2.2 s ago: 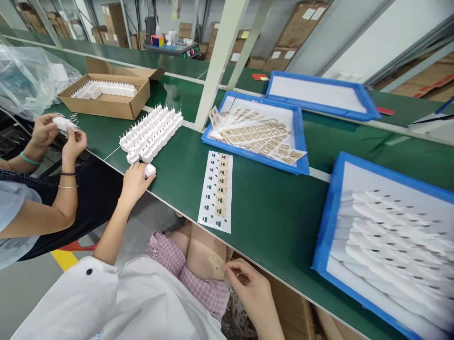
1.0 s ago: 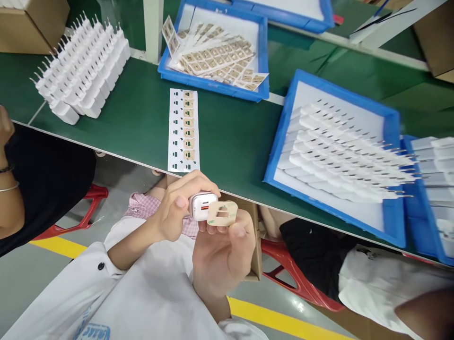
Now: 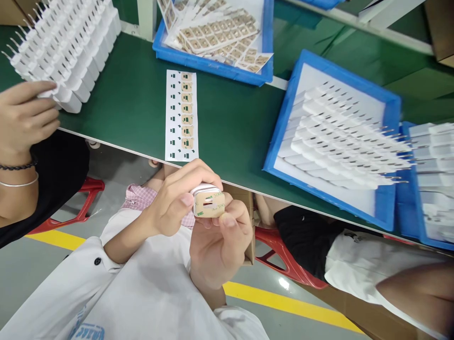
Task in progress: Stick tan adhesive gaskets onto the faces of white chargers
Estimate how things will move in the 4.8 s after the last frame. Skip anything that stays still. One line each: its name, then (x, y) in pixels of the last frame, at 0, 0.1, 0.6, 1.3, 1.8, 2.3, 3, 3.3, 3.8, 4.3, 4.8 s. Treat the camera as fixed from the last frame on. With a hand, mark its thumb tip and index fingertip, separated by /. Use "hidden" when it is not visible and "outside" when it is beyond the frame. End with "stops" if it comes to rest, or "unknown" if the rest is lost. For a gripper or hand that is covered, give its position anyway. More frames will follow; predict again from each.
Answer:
white USB charger: (206, 195) (206, 195) (203, 192) (198, 184) (206, 178) (221, 187) (426, 171) hidden hidden hidden hidden
tan adhesive gasket: (209, 204) (209, 204) (205, 197) (198, 185) (208, 178) (221, 189) hidden hidden hidden hidden hidden
left hand: (201, 195)/(219, 199) (200, 194)/(219, 198) (214, 192)/(216, 195) (186, 170)/(208, 183) (190, 181)/(206, 176) (224, 181)/(233, 183) (143, 117)/(149, 117) (147, 119)/(151, 121) (182, 137)/(189, 118) (184, 145)/(189, 128) (183, 144)/(187, 133)
right hand: (222, 205)/(217, 228) (221, 205)/(218, 228) (215, 202)/(214, 220) (204, 181)/(204, 196) (192, 166)/(208, 184) (239, 177)/(207, 180) outside unknown

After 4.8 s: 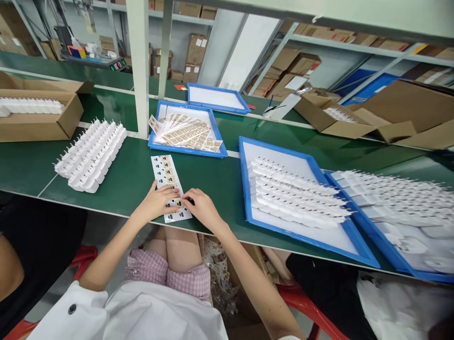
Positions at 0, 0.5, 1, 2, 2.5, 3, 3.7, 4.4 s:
white USB charger: hidden hidden (84, 187) (195, 254) (204, 269) (205, 270) (207, 268) (205, 258)
tan adhesive gasket: (180, 204) (181, 208) (197, 230) (216, 265) (210, 277) (208, 276) (209, 272) (205, 260)
left hand: (179, 208)/(180, 198) (181, 212)/(182, 196) (91, 190)/(82, 180) (202, 277)/(202, 240) (214, 299)/(219, 266) (212, 294)/(218, 266) (213, 280)/(221, 264) (198, 255)/(213, 256)
right hand: (184, 199)/(182, 202) (192, 204)/(188, 212) (202, 230)/(206, 237) (221, 266)/(224, 288) (219, 280)/(224, 303) (217, 280)/(223, 303) (216, 275)/(222, 296) (200, 259)/(210, 273)

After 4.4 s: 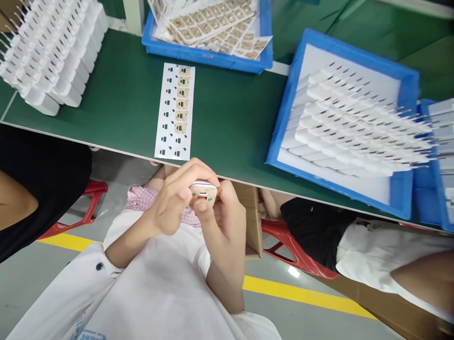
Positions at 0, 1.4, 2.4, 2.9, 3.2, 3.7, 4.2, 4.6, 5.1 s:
white USB charger: (203, 193) (193, 175) (418, 165) hidden hidden hidden hidden hidden hidden
tan adhesive gasket: (203, 195) (193, 177) hidden hidden hidden hidden hidden hidden hidden
tan adhesive gasket: (180, 127) (180, 127) (180, 127) (180, 127) (180, 127) (180, 127) (177, 121) (178, 125) (235, 122)
white gasket backing sheet: (175, 110) (175, 110) (175, 110) (175, 110) (173, 111) (175, 119) (176, 120) (173, 121) (167, 114)
left hand: (194, 188)/(215, 191) (188, 162)/(200, 170) (190, 147)/(195, 135) (147, 115)/(152, 110) (176, 127)/(184, 100) (176, 131)/(184, 115) (177, 137)/(184, 114) (176, 138)/(182, 110) (76, 94)/(61, 77)
right hand: (196, 194)/(207, 209) (226, 170)/(206, 178) (436, 158)/(443, 160) unknown

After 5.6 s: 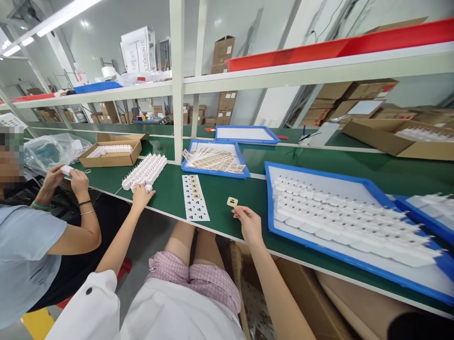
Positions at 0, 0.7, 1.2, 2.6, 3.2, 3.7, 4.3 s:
white USB charger: (148, 188) (205, 216) (208, 212) (209, 215) (212, 220) (213, 222) (216, 226)
tan adhesive gasket: (232, 201) (213, 212) (209, 210) hidden (210, 211) (212, 212) (220, 219)
left hand: (151, 185)/(147, 181) (207, 222)/(214, 212) (210, 212)/(217, 213) (213, 214)/(216, 214) (200, 208)/(219, 218) (204, 216)/(219, 219) (218, 225)/(221, 224)
right hand: (233, 204)/(234, 208) (221, 215)/(225, 231) (216, 214)/(219, 227) unknown

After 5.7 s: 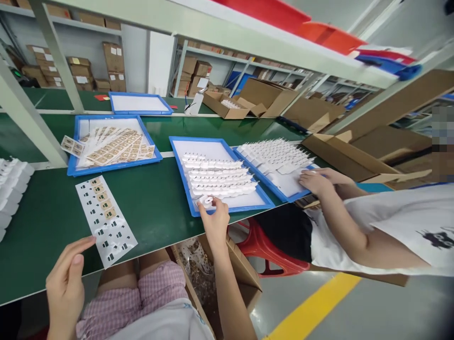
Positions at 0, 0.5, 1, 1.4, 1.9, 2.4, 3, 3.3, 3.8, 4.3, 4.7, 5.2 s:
white USB charger: hidden hidden hidden hidden hidden hidden (17, 250) (25, 248) (131, 265) (131, 268) (131, 274) (129, 272)
tan adhesive gasket: (109, 213) (109, 213) (109, 213) (109, 213) (112, 228) (121, 227) (117, 243) (118, 237) (126, 266) (129, 269) (127, 278) (123, 278)
white gasket backing sheet: (105, 218) (104, 219) (106, 229) (109, 231) (107, 233) (102, 236) (107, 224) stops
left hand: (82, 253)/(95, 246) (101, 230)/(101, 217) (110, 230)/(108, 212) (112, 231)/(114, 214) (113, 232)/(114, 217) (101, 231)/(100, 212) (13, 257)/outside (44, 249)/(39, 241) (146, 272)/(137, 242) (137, 287)/(138, 254) (129, 294)/(141, 259) (128, 288)/(139, 260)
right hand: (200, 201)/(207, 198) (195, 200)/(209, 203) (112, 223)/(104, 214) (121, 224)/(116, 215) (122, 218)/(122, 224) (133, 223)/(135, 227) (125, 240)/(131, 246) (127, 235)/(136, 244) (144, 260)/(153, 277) (146, 266)/(156, 281) (147, 271)/(156, 288) (144, 274)/(153, 287)

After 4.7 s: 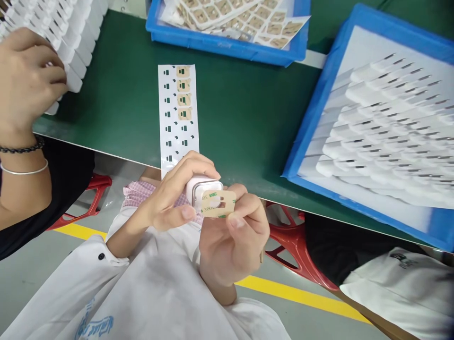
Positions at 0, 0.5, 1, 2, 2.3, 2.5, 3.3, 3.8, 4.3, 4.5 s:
white USB charger: (204, 194) (202, 190) (199, 186) (200, 185) (201, 185) (196, 175) (195, 185) (191, 199) (334, 191) (390, 188)
tan adhesive gasket: (219, 203) (204, 197) (195, 190) (194, 187) (192, 181) (192, 168) (215, 202) (219, 249) hidden hidden
left hand: (203, 217)/(220, 183) (203, 209)/(216, 183) (200, 204)/(214, 181) (202, 200)/(214, 180) (209, 190)/(214, 178) (197, 173)/(208, 172) (175, 187)/(204, 181) (204, 200)/(198, 188) (224, 186)/(244, 167) (180, 145)/(189, 136)
right hand: (228, 204)/(228, 225) (219, 202)/(223, 222) (214, 201)/(219, 219) (212, 200)/(218, 215) (209, 194)/(213, 208) (203, 182)/(217, 193) (204, 170)/(204, 191) (209, 184)/(199, 200) unknown

